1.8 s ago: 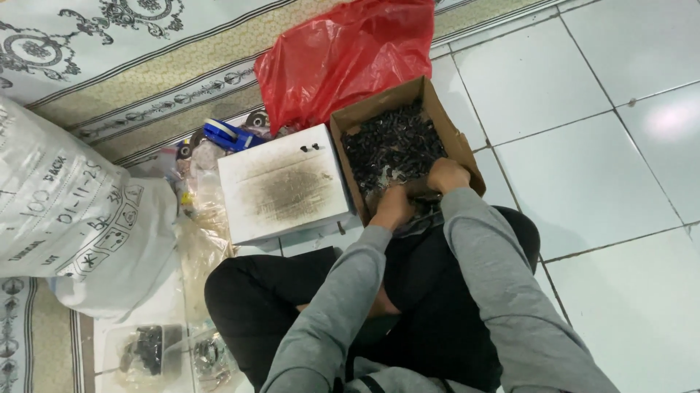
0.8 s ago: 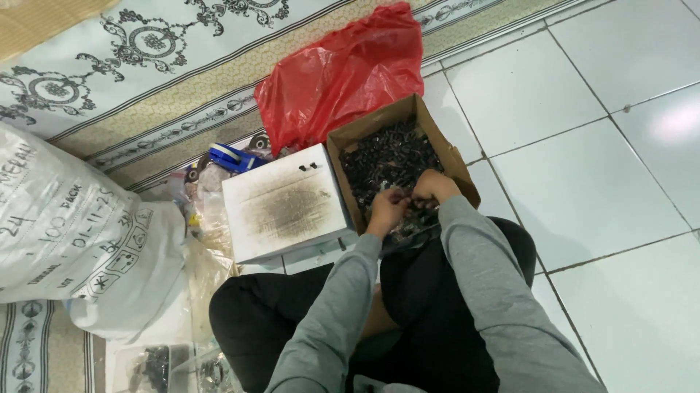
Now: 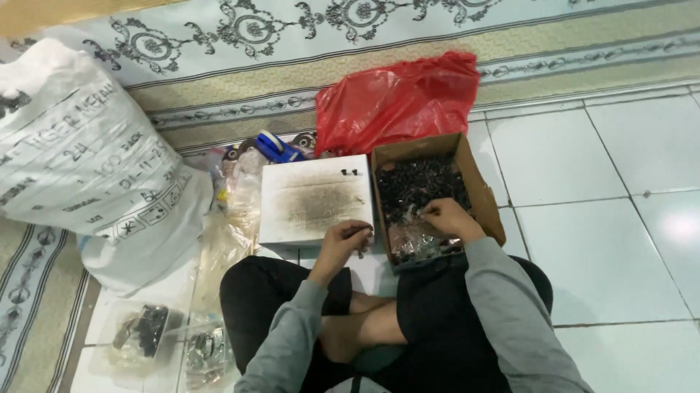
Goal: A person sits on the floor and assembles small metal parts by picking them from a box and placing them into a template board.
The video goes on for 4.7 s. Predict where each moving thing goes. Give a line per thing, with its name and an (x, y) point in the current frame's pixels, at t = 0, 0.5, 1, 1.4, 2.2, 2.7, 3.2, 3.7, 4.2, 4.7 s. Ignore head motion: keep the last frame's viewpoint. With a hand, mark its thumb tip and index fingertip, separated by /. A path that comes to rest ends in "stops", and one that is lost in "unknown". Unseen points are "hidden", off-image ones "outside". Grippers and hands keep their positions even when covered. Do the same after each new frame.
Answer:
small black metal clip: (421, 212) (346, 247) (343, 252) (347, 254) (335, 174) (339, 171) stops
thin dark metal pieces: (363, 230) (329, 252) (332, 255) (333, 258) (328, 241) (331, 244) (332, 244) (336, 246) (343, 249) (407, 226)
left hand: (370, 232)/(371, 227) (331, 252)/(332, 243) (337, 253)/(338, 245) (343, 256)/(345, 249) (335, 238)/(339, 233) (337, 240)/(342, 236) (340, 241)/(345, 236) (350, 244)/(350, 240) (352, 246)/(355, 242) (412, 229)/(415, 218)
right hand: (423, 216)/(424, 215) (350, 243)/(348, 241) (346, 249)/(346, 247) (350, 254)/(352, 253) (337, 173)/(337, 170) (339, 172)/(340, 167) (341, 168)/(342, 161) (454, 221)/(468, 215) (450, 226)/(454, 241) (434, 227)/(443, 229)

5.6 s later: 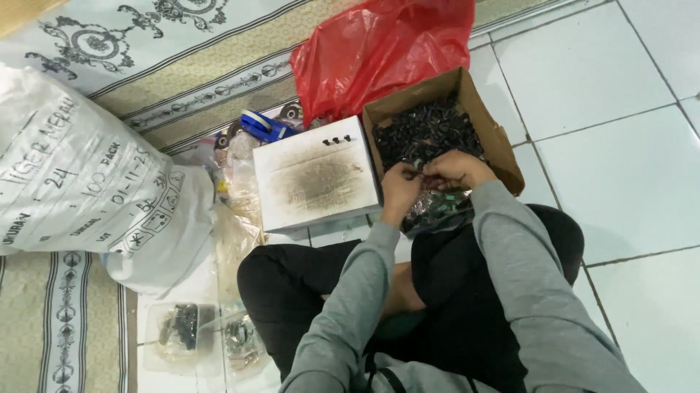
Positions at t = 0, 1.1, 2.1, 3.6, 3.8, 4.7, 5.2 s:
small black metal clip: (422, 172) (393, 179) (325, 218) (332, 214) (322, 208) (299, 145) (305, 142)
thin dark metal pieces: (411, 174) (329, 207) (316, 227) (320, 224) (314, 220) (301, 203) (301, 202)
left hand: (418, 176)/(414, 170) (336, 207)/(336, 198) (328, 218)/(328, 210) (330, 216)/(331, 208) (322, 210)/(323, 201) (305, 197)/(306, 190) (305, 196)/(307, 190)
right hand: (419, 171)/(424, 173) (397, 179)/(395, 173) (331, 218)/(326, 214) (338, 214)/(336, 211) (326, 212)/(325, 207) (307, 144)/(305, 139) (314, 143)/(312, 137)

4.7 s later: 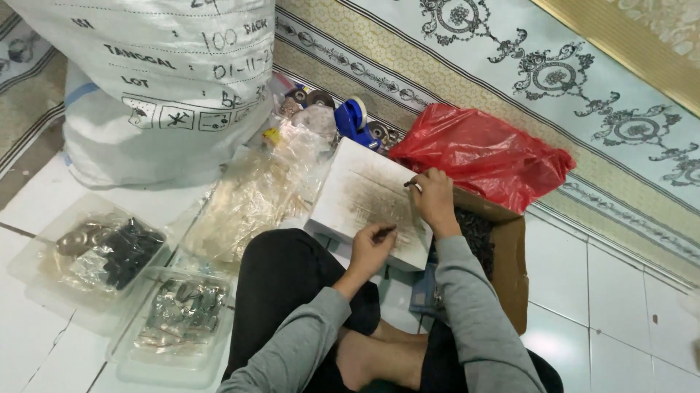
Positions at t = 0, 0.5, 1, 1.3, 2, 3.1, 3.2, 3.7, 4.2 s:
thin dark metal pieces: (383, 233) (384, 232) (387, 236) (409, 255) (462, 277) (459, 252) (453, 245) hidden hidden
left hand: (394, 233)/(394, 226) (395, 232)/(395, 227) (400, 235)/(401, 230) (417, 256)/(420, 250) (468, 275)/(470, 273) (467, 254)/(466, 247) (460, 251)/(455, 238) (466, 264)/(464, 258) (469, 259)/(445, 253)
right hand: (411, 188)/(413, 183) (407, 188)/(410, 182) (456, 208)/(459, 200) (476, 283)/(475, 277) (448, 264)/(446, 272) (445, 241)/(439, 237) (452, 243)/(446, 239) (458, 256)/(451, 256) (471, 263)/(463, 261)

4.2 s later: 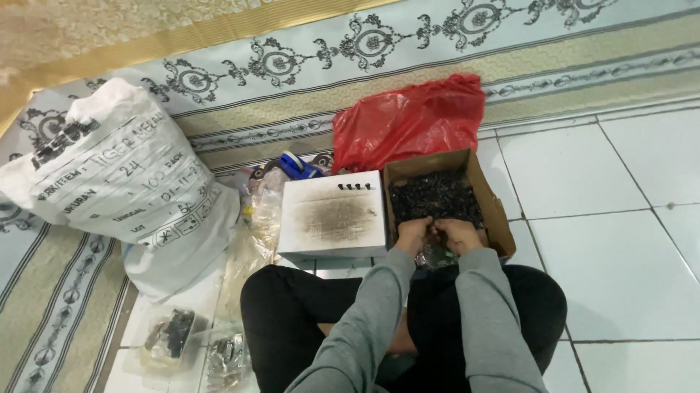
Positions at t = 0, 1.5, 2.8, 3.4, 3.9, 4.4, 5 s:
small black metal clip: (433, 225) (319, 234) (325, 201) (335, 192) stops
left hand: (438, 216)/(425, 223) (309, 238)/(313, 230) (306, 227)/(308, 221) (311, 228)/(312, 222) (312, 227)/(314, 222) (324, 233)/(323, 226) (411, 220)/(412, 221)
right hand: (429, 219)/(434, 221) (323, 233)/(323, 234) (327, 201)/(325, 196) (336, 193)/(335, 191) (336, 183)/(336, 176) (449, 242)/(463, 238) (440, 222)/(444, 219)

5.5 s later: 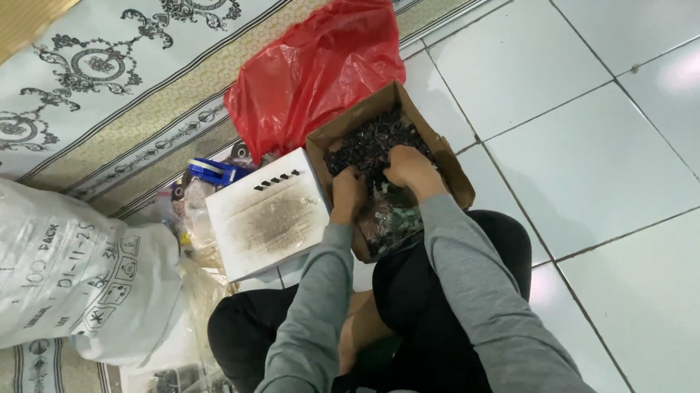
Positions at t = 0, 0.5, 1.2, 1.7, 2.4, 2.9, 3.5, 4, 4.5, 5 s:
small black metal clip: hidden hidden hidden (339, 198) (317, 239) (313, 234) (294, 227) (249, 199) (262, 187) (263, 185)
thin dark metal pieces: hidden hidden hidden (306, 231) (300, 252) (294, 247) (280, 246) (272, 239) (285, 235) (281, 236)
left hand: (361, 177)/(359, 176) (384, 184)/(384, 182) (378, 200)/(379, 200) (315, 223)/(317, 215) (312, 242)/(312, 237) (306, 237)/(306, 230) (284, 234)/(285, 227) (270, 232)/(272, 224) (282, 229)/(286, 220) (282, 231)/(285, 222)
right hand: (386, 169)/(393, 163) (382, 183)/(394, 183) (389, 188)/(394, 193) (336, 201)/(338, 201) (316, 242)/(316, 241) (312, 237)/(313, 231) (294, 229)/(296, 226) (247, 202)/(245, 196) (260, 190)/(257, 186) (259, 187)/(253, 180)

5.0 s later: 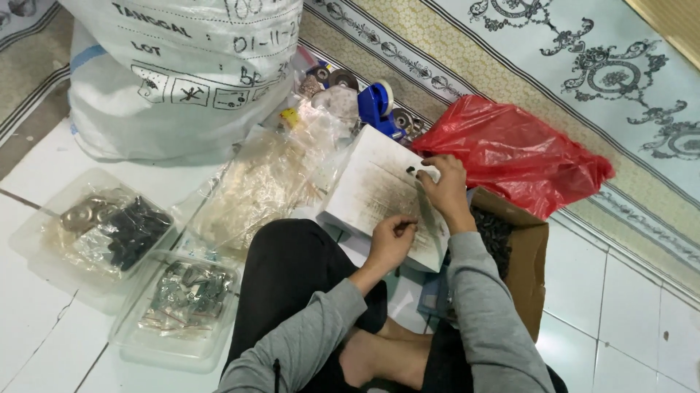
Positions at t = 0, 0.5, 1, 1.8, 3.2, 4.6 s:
thin dark metal pieces: (402, 226) (418, 237) hidden hidden (482, 261) (464, 267)
left hand: (413, 225)/(418, 221) (428, 238)/(428, 231) (472, 278)/(476, 275) (448, 264)/(441, 257) (491, 267)/(491, 261) (476, 272)/(478, 267)
right hand: (418, 173)/(422, 164) (501, 275)/(503, 267) (492, 277)/(485, 265) (516, 268)/(508, 265) (455, 275)/(447, 283) (435, 282)/(432, 287)

